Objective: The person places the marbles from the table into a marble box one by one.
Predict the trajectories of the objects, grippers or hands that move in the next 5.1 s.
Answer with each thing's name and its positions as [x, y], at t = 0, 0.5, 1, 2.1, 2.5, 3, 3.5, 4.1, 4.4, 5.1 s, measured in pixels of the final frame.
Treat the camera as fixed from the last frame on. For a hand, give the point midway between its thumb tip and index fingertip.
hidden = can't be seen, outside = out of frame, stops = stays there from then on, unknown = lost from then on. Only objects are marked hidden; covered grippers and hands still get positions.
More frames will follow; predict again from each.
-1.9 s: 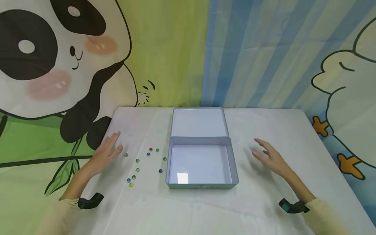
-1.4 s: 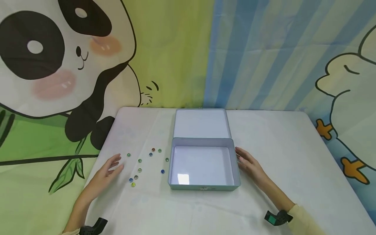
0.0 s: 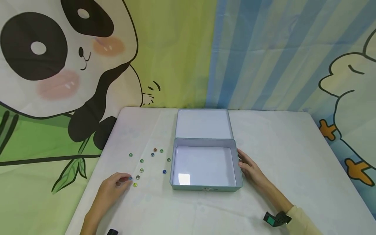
blue glass marble: [130, 179] [139, 172] [162, 161] [211, 152] [225, 159] [233, 167] [233, 167] [227, 167] stops
left hand: [128, 181] [137, 175] [159, 164] [209, 155] [221, 162] [230, 170] [230, 170] [228, 167] [221, 155] [179, 137]

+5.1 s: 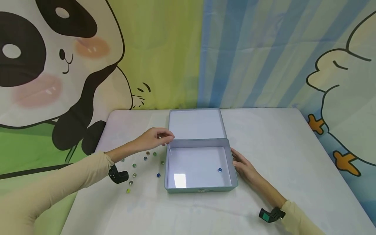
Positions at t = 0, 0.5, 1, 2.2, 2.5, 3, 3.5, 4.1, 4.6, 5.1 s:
green glass marble: [123, 160] [123, 160] [122, 159] [122, 158] [122, 158] [124, 158] [142, 151] [169, 149] [211, 149] [222, 169]
left hand: [171, 140] [133, 146] [119, 160] [119, 161] [119, 160] [121, 159] [139, 154] [167, 153] [209, 153] [221, 169]

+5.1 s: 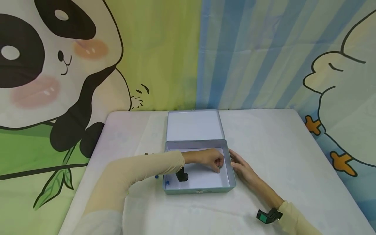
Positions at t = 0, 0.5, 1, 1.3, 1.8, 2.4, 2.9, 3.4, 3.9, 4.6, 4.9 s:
green glass marble: [220, 169] [221, 170] [168, 179] stops
yellow glass marble: [126, 192] [126, 192] [126, 192] [126, 192] [126, 192] [126, 192] [126, 192] [132, 186] [152, 167] [195, 159] [214, 157]
left hand: [219, 170] [220, 172] [211, 152] [181, 150] [129, 171] [125, 191] [125, 196] [129, 189] [152, 171] [192, 163] [211, 162]

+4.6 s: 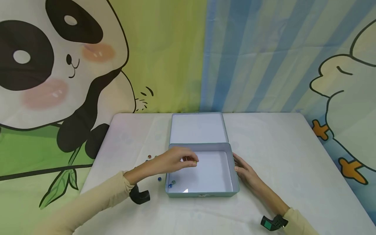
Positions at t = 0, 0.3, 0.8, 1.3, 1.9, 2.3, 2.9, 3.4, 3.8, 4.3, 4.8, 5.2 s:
yellow glass marble: [197, 163] [216, 162] [228, 163] [228, 166] [228, 167] [175, 181] stops
red-orange glass marble: [149, 157] [149, 157] [149, 157] [149, 157] [149, 157] [149, 157] [149, 157] [149, 157] [150, 156] [150, 155] [150, 155] [156, 149]
left hand: [195, 166] [214, 165] [226, 165] [227, 168] [227, 168] [214, 152] [164, 151] [149, 151] [148, 158] [148, 157] [149, 155] [155, 150]

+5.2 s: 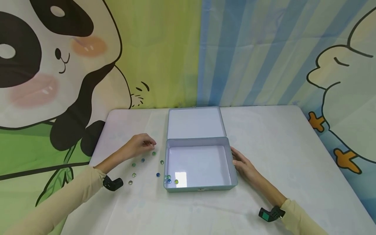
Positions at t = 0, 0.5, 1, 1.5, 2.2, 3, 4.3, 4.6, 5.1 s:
red-orange glass marble: [153, 146] [171, 147] [198, 163] [217, 166] [220, 167] [188, 178] stops
left hand: [152, 147] [171, 150] [198, 165] [216, 168] [219, 168] [210, 156] [127, 174] [130, 176] [132, 176]

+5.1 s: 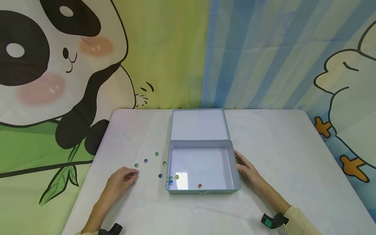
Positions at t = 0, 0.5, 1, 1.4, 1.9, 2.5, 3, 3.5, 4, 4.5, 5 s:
clear greenish glass marble: [137, 174] [135, 172] [147, 171] [160, 167] [182, 161] [215, 154] [223, 160] [222, 159] [222, 164] stops
left hand: [135, 177] [131, 175] [145, 174] [159, 171] [180, 165] [214, 156] [221, 162] [221, 161] [222, 160] [182, 154] [147, 157]

